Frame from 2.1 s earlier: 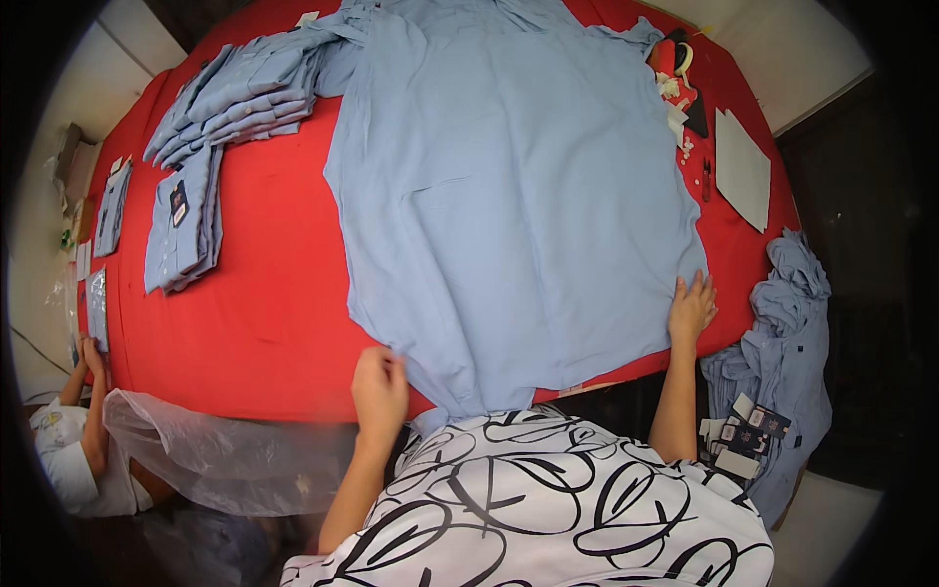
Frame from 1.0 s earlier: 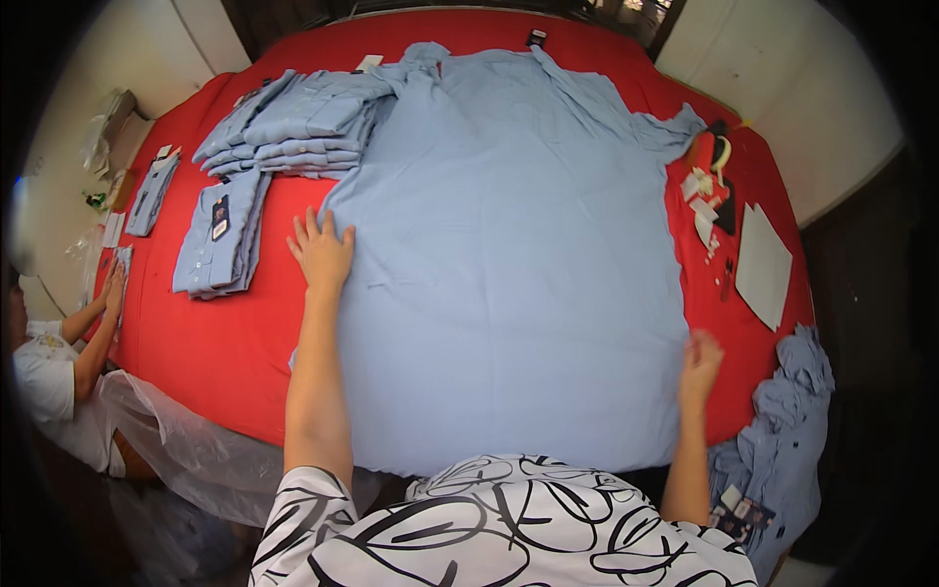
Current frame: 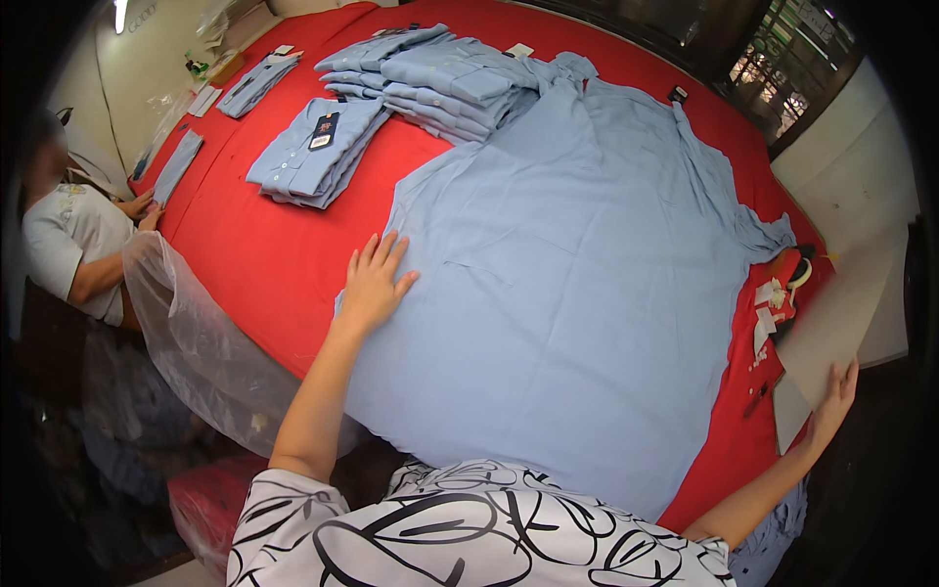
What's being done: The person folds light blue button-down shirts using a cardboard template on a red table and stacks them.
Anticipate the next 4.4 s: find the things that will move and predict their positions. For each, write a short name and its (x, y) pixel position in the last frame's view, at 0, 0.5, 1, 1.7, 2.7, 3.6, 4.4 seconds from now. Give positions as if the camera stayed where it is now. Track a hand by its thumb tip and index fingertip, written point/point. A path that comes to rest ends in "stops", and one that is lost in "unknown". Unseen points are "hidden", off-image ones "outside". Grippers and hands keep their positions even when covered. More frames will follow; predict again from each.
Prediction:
light blue button-down shirt: (558, 301) (573, 325) (557, 297) (523, 337) (528, 352) (528, 352) (530, 338)
cardboard folding sheet: (839, 323) (451, 297) (448, 265) (440, 270) (435, 273) (380, 246) (380, 246)
left hand: (407, 262)/(400, 233) (359, 284)/(355, 274) (401, 192)/(399, 187) (356, 272)/(350, 263) (470, 285)/(447, 236) (458, 293)/(439, 240) (424, 271)/(409, 230)
right hand: (835, 374)/(844, 356) (526, 269)/(524, 255) (519, 235)/(512, 221) (518, 237)/(514, 222) (514, 243)/(508, 225) (546, 169)/(555, 154) (434, 242)/(432, 212)

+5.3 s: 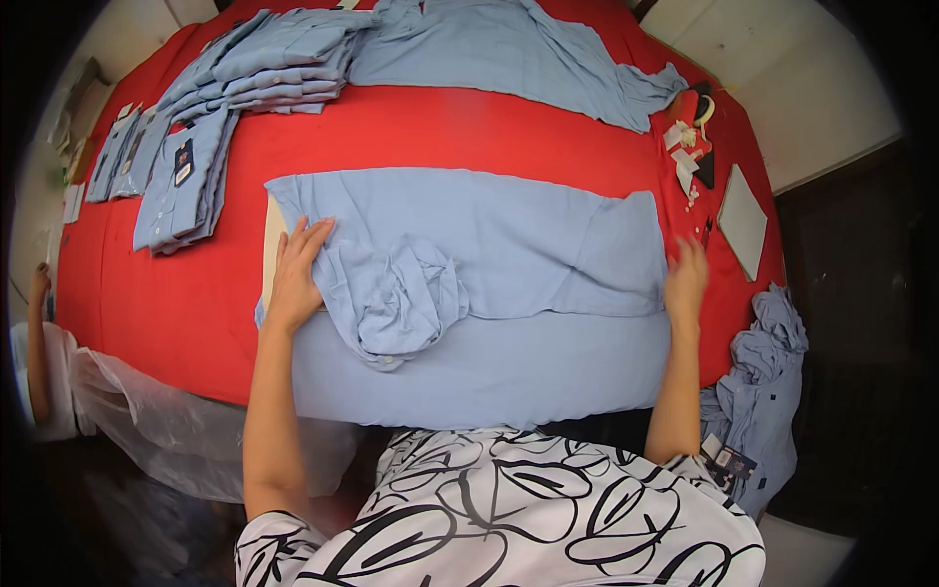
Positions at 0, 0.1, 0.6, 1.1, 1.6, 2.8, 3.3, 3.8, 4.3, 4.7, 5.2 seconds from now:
light blue button-down shirt: (477, 286) (477, 286) (477, 286) (461, 289) (458, 280) (447, 311) (452, 240) (459, 255) (462, 245) (453, 248) (448, 240)
cardboard folding sheet: (273, 242) (273, 242) (273, 242) (273, 242) (273, 242) (298, 293) (262, 207) stops
left hand: (338, 267)/(334, 229) (338, 278)/(335, 231) (336, 274)/(328, 233) (335, 274)/(323, 259) (341, 273)/(321, 255) (301, 246)/(318, 256) (307, 251)/(299, 236) (292, 238)/(288, 228) (266, 232)/(262, 230) (281, 223)/(271, 220) (284, 225)/(283, 214)
right hand: (673, 265)/(678, 239) (629, 221)/(644, 198) (640, 268)/(664, 252) (450, 381)/(412, 356) (573, 254)/(573, 214) (351, 428)/(362, 419) (537, 354)/(549, 333) (683, 267)/(680, 257) (669, 192)/(671, 200) (656, 204)/(667, 198) (530, 142)/(520, 126)

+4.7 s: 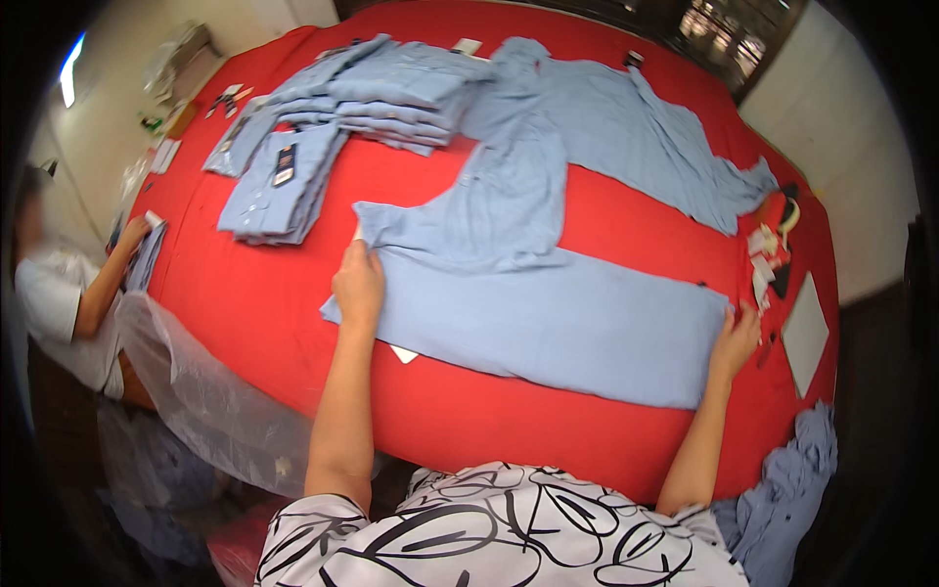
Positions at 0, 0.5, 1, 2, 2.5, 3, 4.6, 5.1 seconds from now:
light blue button-down shirt: (528, 316) (521, 306) (514, 286) (521, 295) (522, 293) (506, 301) (518, 317) (518, 317)
left hand: (370, 253)/(360, 248) (373, 257)/(374, 246) (389, 262)/(388, 247) (380, 261)/(380, 243) (377, 256)/(381, 256) (376, 258)/(381, 260) unknown
right hand: (728, 309)/(739, 303) (622, 231)/(616, 213) (532, 127)/(532, 118) (568, 348)/(545, 330) (572, 355)/(548, 347) (488, 332)/(473, 299) unknown

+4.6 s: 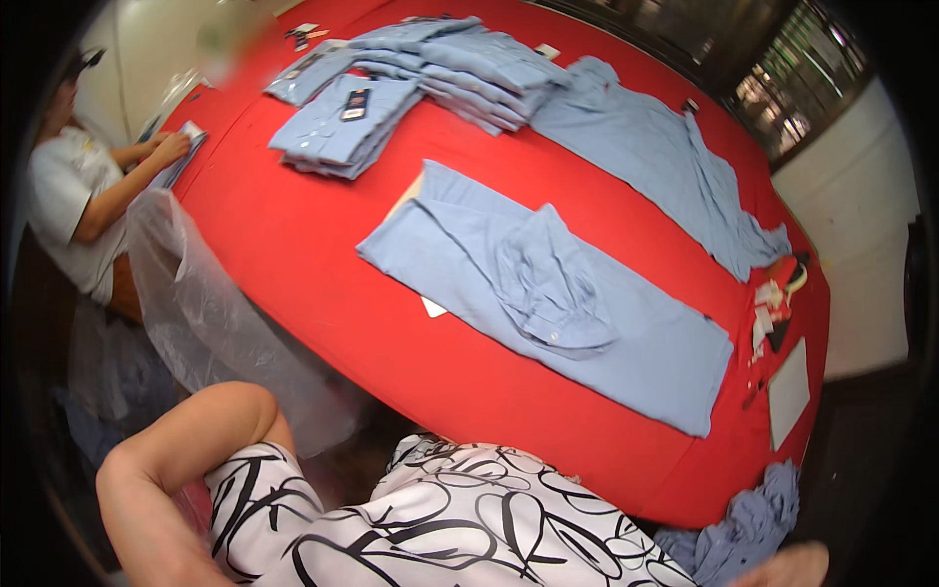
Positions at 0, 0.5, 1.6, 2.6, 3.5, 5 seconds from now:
light blue button-down shirt: (550, 293) (550, 293) (557, 302) (546, 286) (541, 293) (449, 247)
left hand: outside (498, 264)/(502, 244) (548, 347)/(560, 322) (572, 306)/(575, 284) (592, 355)/(605, 321) (394, 192)/(383, 181)

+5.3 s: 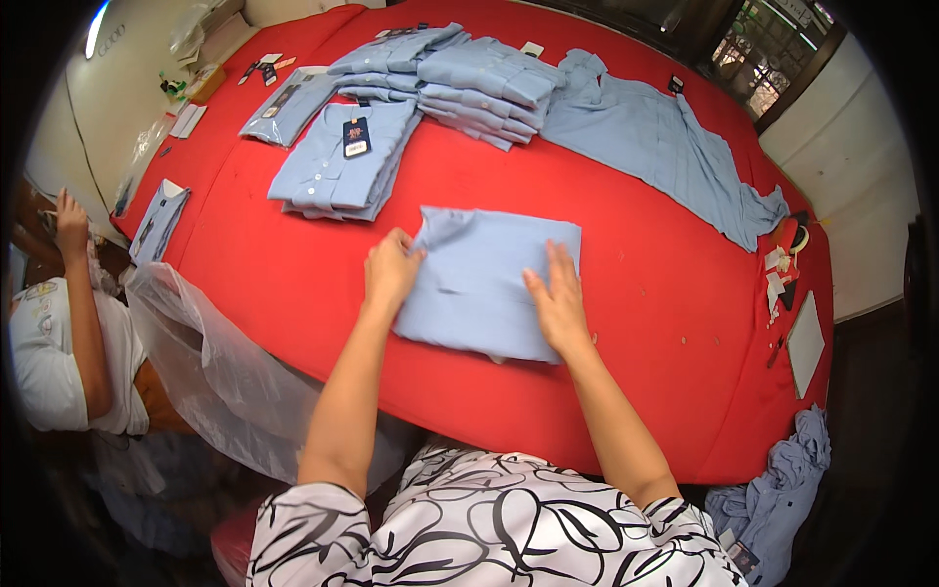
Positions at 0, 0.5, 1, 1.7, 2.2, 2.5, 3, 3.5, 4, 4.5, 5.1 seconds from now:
light blue button-down shirt: (489, 283) (517, 265) (523, 236) (530, 250) (511, 256) (486, 292) (484, 304) (484, 306) (417, 266) (357, 166) (343, 149)
cardboard folding sheet: hidden hidden hidden hidden hidden hidden (511, 226) (502, 224) (421, 193) (379, 110) (373, 100)
left hand: (421, 252)/(406, 248) (455, 291)/(439, 266) (460, 284)/(446, 274) (462, 285)/(442, 274) (460, 306)/(459, 272) (412, 277)/(436, 255) (456, 215)/(453, 212) (446, 224)/(453, 205) (370, 215)/(377, 175) (342, 126)/(344, 115) (372, 132)/(353, 110)
right hand: (528, 273)/(555, 242) (518, 242)/(534, 204) (481, 289)/(483, 245) (579, 335)/(602, 330) (587, 326)/(591, 324) (671, 330)/(677, 286) (575, 247)/(585, 232) (557, 269)/(562, 245) (504, 254)/(502, 207) (396, 150)/(413, 114) (548, 158)/(549, 149)

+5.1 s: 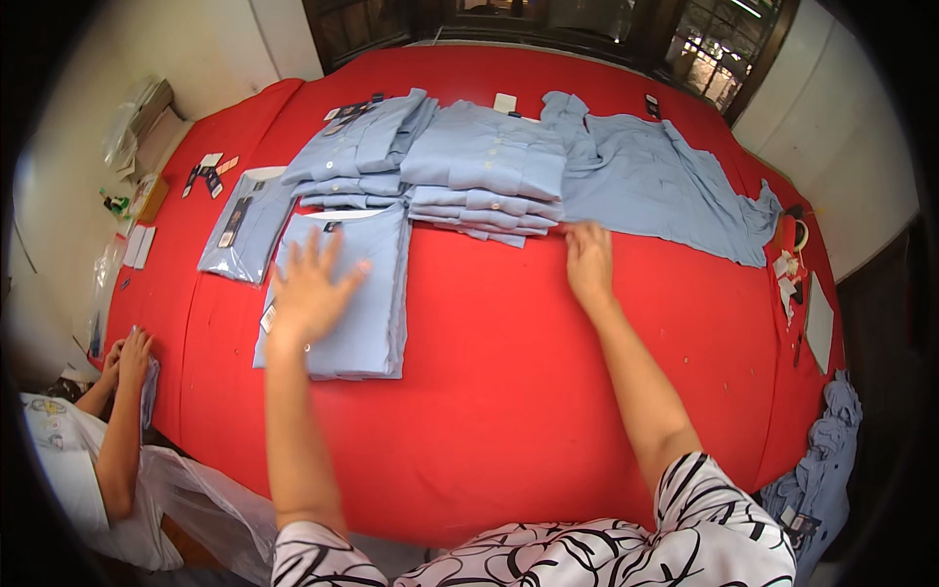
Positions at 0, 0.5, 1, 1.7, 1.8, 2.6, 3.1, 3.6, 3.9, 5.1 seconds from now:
light blue button-down shirt: (653, 176) (669, 248) (639, 382) (613, 428) (609, 421) (739, 490) (673, 565) (683, 493) (619, 361) (642, 429)
left hand: (363, 265)/(327, 232) (415, 292)/(396, 262) (552, 453)/(561, 432) (583, 385)/(597, 349) (586, 387)/(602, 352) (623, 534)/(624, 511) outside (478, 515)/(466, 467) (619, 333)/(610, 277) (458, 543)/(440, 543)
right hand: (562, 240)/(560, 229) (623, 354)/(616, 348) (672, 277)/(677, 267) (550, 536)/(535, 528) (572, 530)/(560, 520) (876, 420)/(877, 415) (879, 392)/(880, 392) unknown

